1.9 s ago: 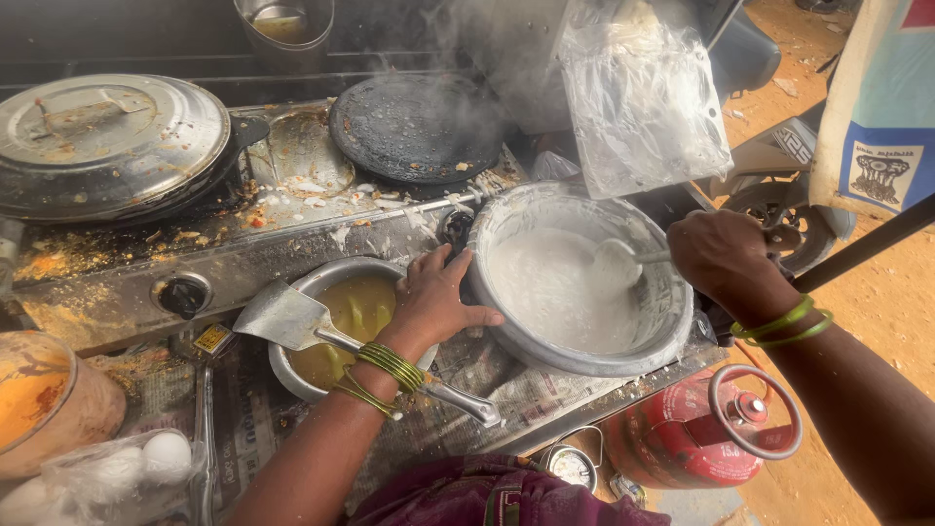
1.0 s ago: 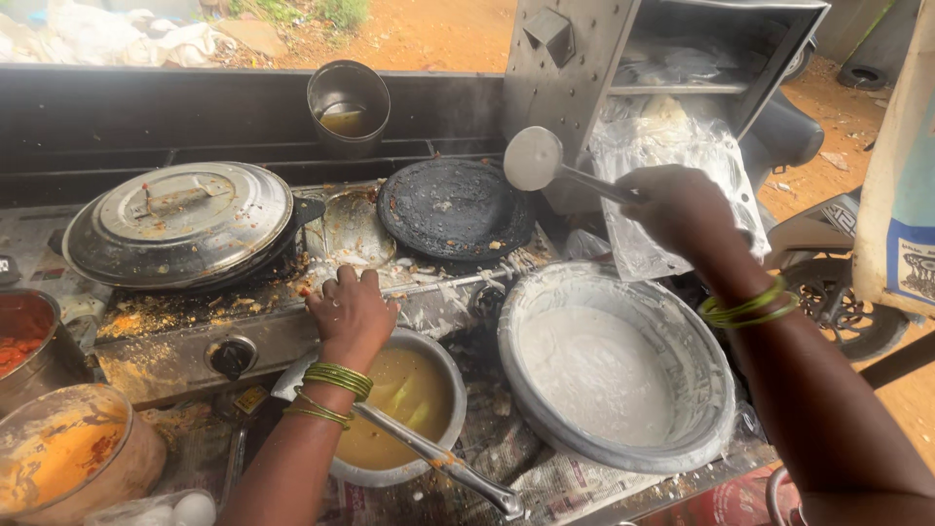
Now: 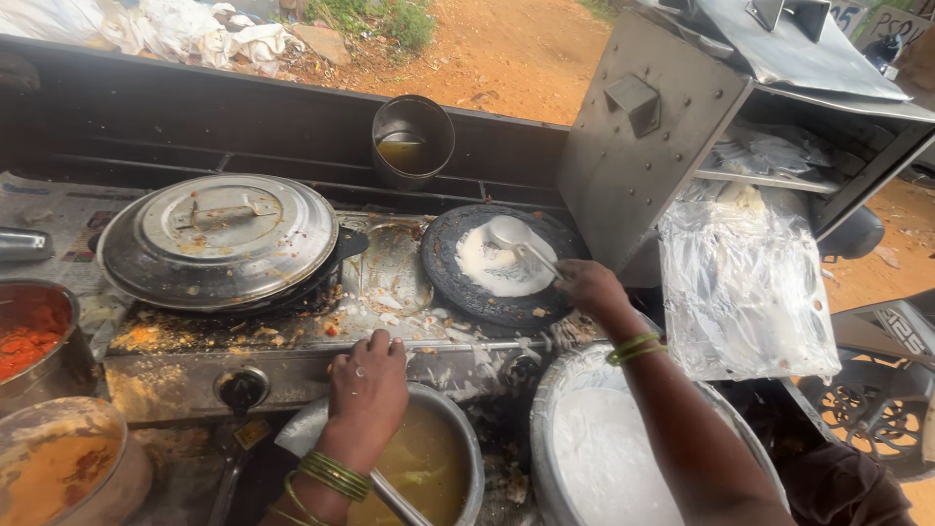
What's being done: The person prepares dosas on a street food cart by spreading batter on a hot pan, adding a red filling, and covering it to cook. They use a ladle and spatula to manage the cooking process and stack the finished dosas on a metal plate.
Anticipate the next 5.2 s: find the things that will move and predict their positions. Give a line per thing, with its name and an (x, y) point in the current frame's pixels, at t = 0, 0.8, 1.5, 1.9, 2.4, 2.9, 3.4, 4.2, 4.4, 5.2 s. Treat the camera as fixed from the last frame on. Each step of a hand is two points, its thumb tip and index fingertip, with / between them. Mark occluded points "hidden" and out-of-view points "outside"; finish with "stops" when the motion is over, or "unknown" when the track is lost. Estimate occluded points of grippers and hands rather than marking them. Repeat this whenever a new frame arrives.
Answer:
steel ladle: (532, 248) (572, 278) (646, 327) (685, 515) stops
flat steel spatula: (386, 494) (386, 494) (386, 494) (386, 494) (265, 369) (18, 336) (71, 347) (182, 348) (407, 249) (387, 126)
left hand: (392, 367)/(394, 344) (405, 374)/(395, 346) (361, 383)/(360, 358) (125, 431)/(97, 425) outside outside outside outside (69, 409)/outside (210, 182)/(212, 184)
right hand: (556, 283)/(554, 269) (600, 315)/(599, 292) (702, 386)/(693, 359) outside/(510, 469) (381, 414)/(364, 376) (36, 293)/(50, 298) (166, 376)/(146, 342) (268, 421)/(259, 386) (482, 340)/(479, 298) (410, 132)/(420, 138)

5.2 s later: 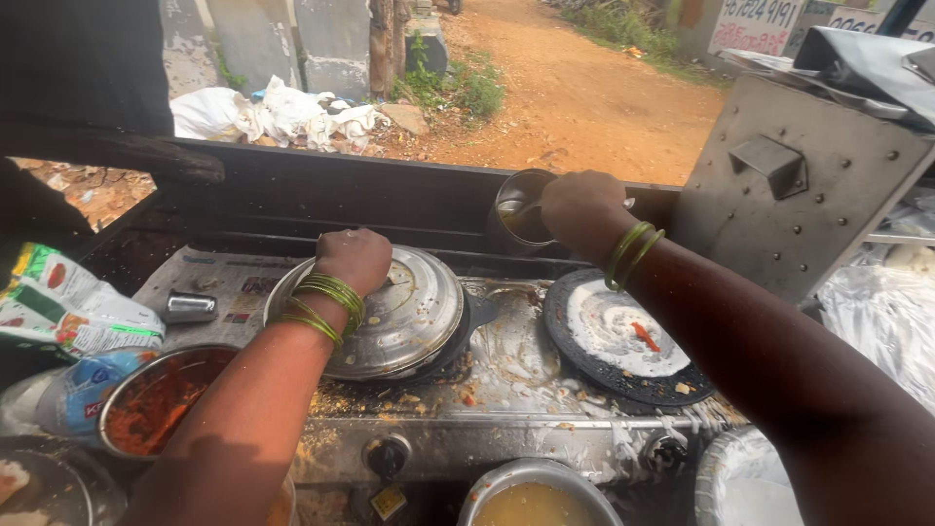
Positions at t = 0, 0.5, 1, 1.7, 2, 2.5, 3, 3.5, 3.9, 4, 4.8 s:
flat steel spatula: (535, 209) (618, 216) (773, 207) (880, 329) (810, 356) (525, 295) (554, 304) (523, 299) (478, 328) (478, 322) (483, 308)
round steel lid with handle: (374, 307) (238, 221) (336, 231) (691, 277) (671, 331) (663, 344) stops
left hand: (370, 258)/(369, 259) (223, 196)/(201, 170) (319, 192)/(295, 164) (676, 236)/(658, 228) (667, 298)/(661, 286) (348, 353)/(321, 325) (282, 421)/(259, 388) (298, 401)/(241, 359) (322, 449)/(251, 408) (329, 455)/(261, 410) (315, 452)/(239, 427)
right hand: (558, 215)/(566, 220) (682, 237)/(672, 234) (873, 318)/(859, 280) outside outside (602, 322)/(571, 321) (604, 346)/(581, 325) (593, 340)/(573, 319) (503, 387)/(490, 357) (481, 381)/(478, 353) (552, 357)/(538, 339)

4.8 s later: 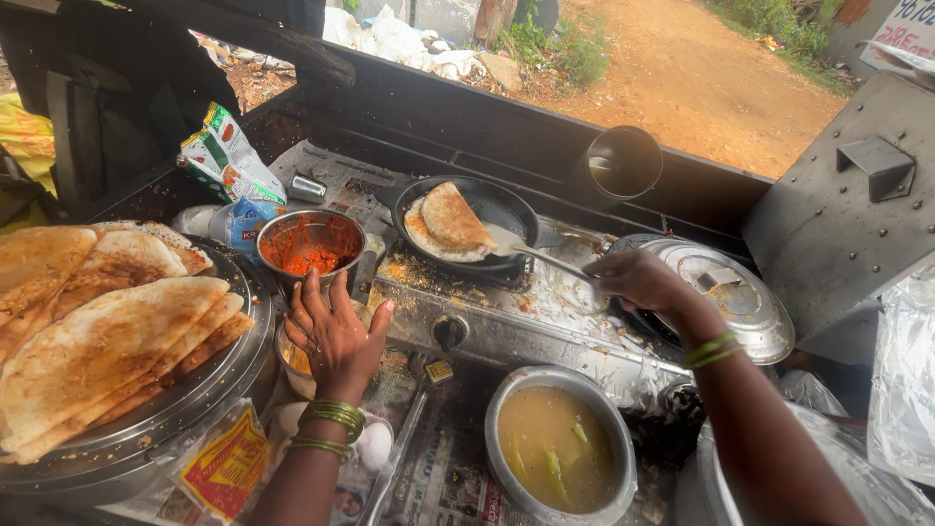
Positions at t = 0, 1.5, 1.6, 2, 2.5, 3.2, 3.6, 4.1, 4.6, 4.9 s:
flat steel spatula: (533, 253) (526, 362) (530, 384) (541, 448) stops
cooked dosa with orange spice topping: (450, 222) (163, 290) stops
left hand: (390, 304)/(337, 270) (380, 310)/(366, 285) (384, 308)/(373, 277) (371, 316)/(366, 294) (381, 315)/(368, 287) (380, 320)/(361, 288) (381, 292)/(361, 272) (449, 350)/(421, 310) (694, 14)/(623, 23) (753, 504)/(717, 385)
right hand: (596, 284)/(587, 269) (585, 456)/(586, 414) unknown

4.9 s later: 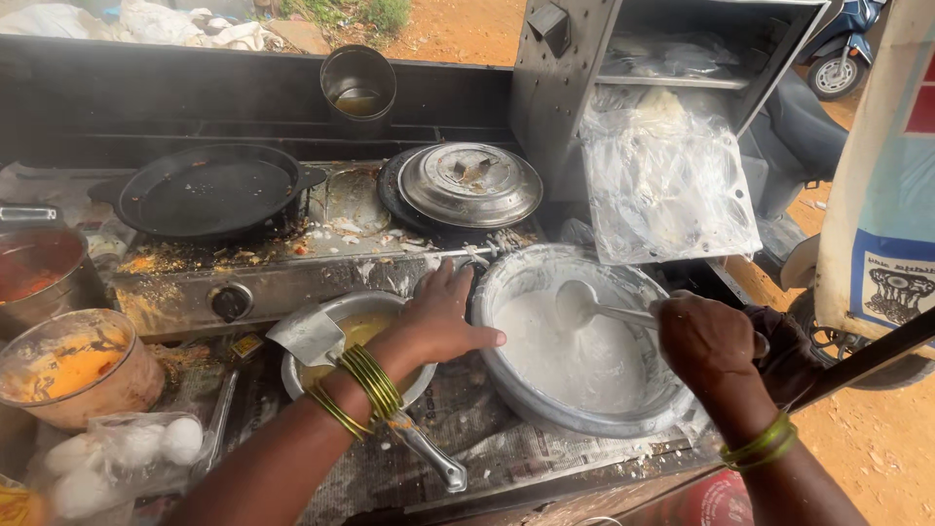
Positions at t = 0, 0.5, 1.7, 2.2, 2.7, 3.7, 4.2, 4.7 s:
steel ladle: (606, 311) (579, 320) (177, 138) (212, 202) (188, 216) (322, 138) (442, 261) (572, 394)
flat steel spatula: (345, 365) (345, 365) (345, 365) (345, 365) (345, 365) (345, 365) (345, 365) (377, 320)
left hand: (499, 334)/(462, 255) (520, 382)/(473, 312) (157, 317)/(65, 288) (156, 318)/(61, 291) (150, 317)/(53, 288) (143, 324)/(54, 288) (115, 322)/(50, 296) (56, 317)/outside
right hand: (657, 323)/(657, 332) (628, 324)/(624, 335) (288, 168)/(277, 156) (295, 233)/(295, 218) (280, 234)/(278, 225) (417, 202)/(412, 175) unknown

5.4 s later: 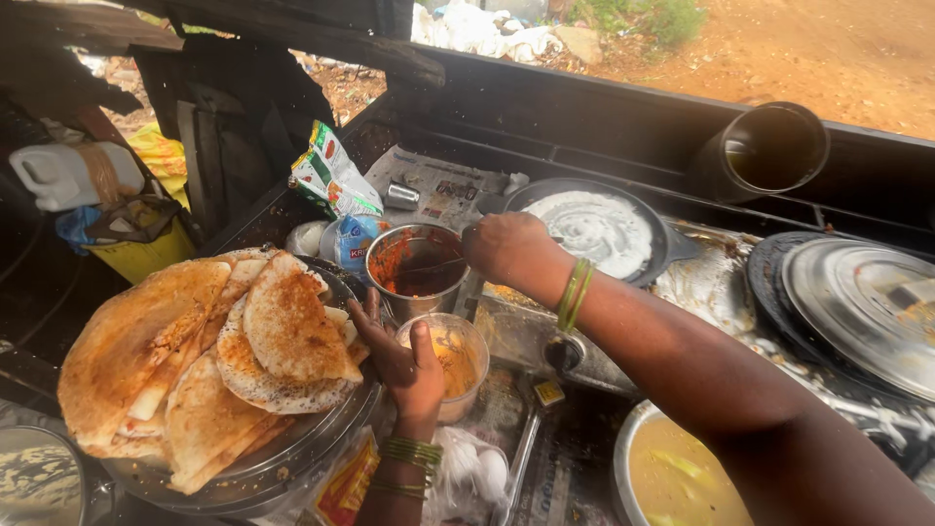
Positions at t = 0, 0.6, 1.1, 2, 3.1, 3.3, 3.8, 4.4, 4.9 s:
flat steel spatula: (450, 263) (469, 278) (567, 237) (771, 173) (704, 130) (682, 196) (826, 267) outside outside
round steel lid with handle: (874, 310) (874, 310) (874, 310) (874, 310) (874, 310) (874, 310) (874, 310) (886, 306) (892, 265)
left hand: (421, 318)/(345, 300) (441, 322)/(364, 292) (463, 327)/(410, 291) (549, 275)/(517, 214) (547, 295)/(505, 232) (548, 296)/(508, 233) (548, 297)/(508, 237) (542, 289)/(498, 230) (545, 293)/(503, 227)
right hand: (481, 249)/(486, 255) (534, 331)/(516, 300) (672, 338)/(641, 291) (804, 194)/(798, 193) (797, 158)/(771, 137) (770, 236)/(751, 201) (896, 377)/(893, 334) outside outside

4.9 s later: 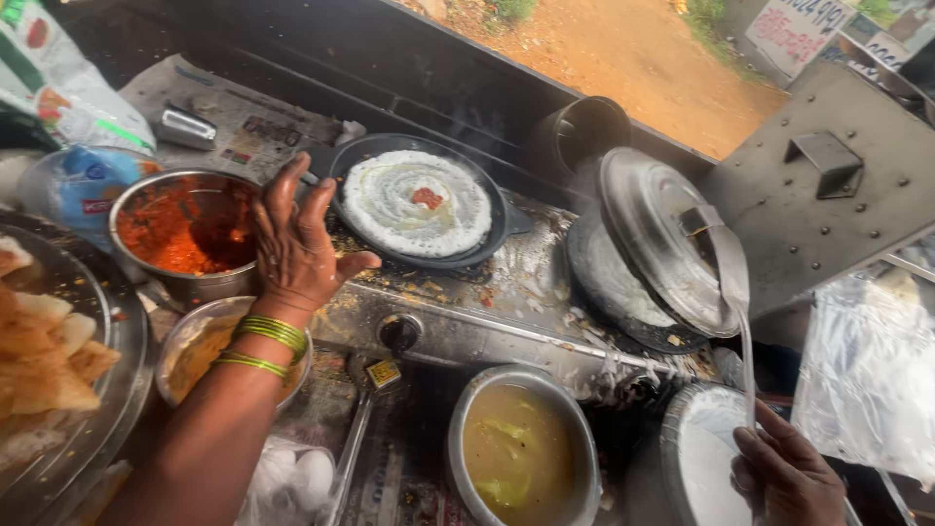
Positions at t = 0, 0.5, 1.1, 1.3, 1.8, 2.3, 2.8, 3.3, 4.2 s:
flat steel spatula: (742, 314) (507, 238) (701, 310) (699, 318) (720, 266) (715, 276) (704, 313) (664, 305) (628, 296)
round steel lid with handle: (672, 241) (424, 163) (416, 169) stops
left hand: (379, 264)/(327, 180) (368, 257)/(314, 173) (376, 252)/(344, 175) (446, 282)/(422, 206) (579, 367)/(538, 313) (591, 386)/(523, 343) (595, 392)/(533, 339) (588, 395)/(529, 341) (589, 409)/(536, 345)
right hand: (740, 435)/(747, 405) (522, 327)/(530, 295) (722, 378)/(727, 344) (717, 368)/(714, 341) (745, 325)/(736, 306) (792, 319)/(762, 293) (704, 381)/(708, 347) (691, 367)/(686, 335) (664, 364)/(660, 329)

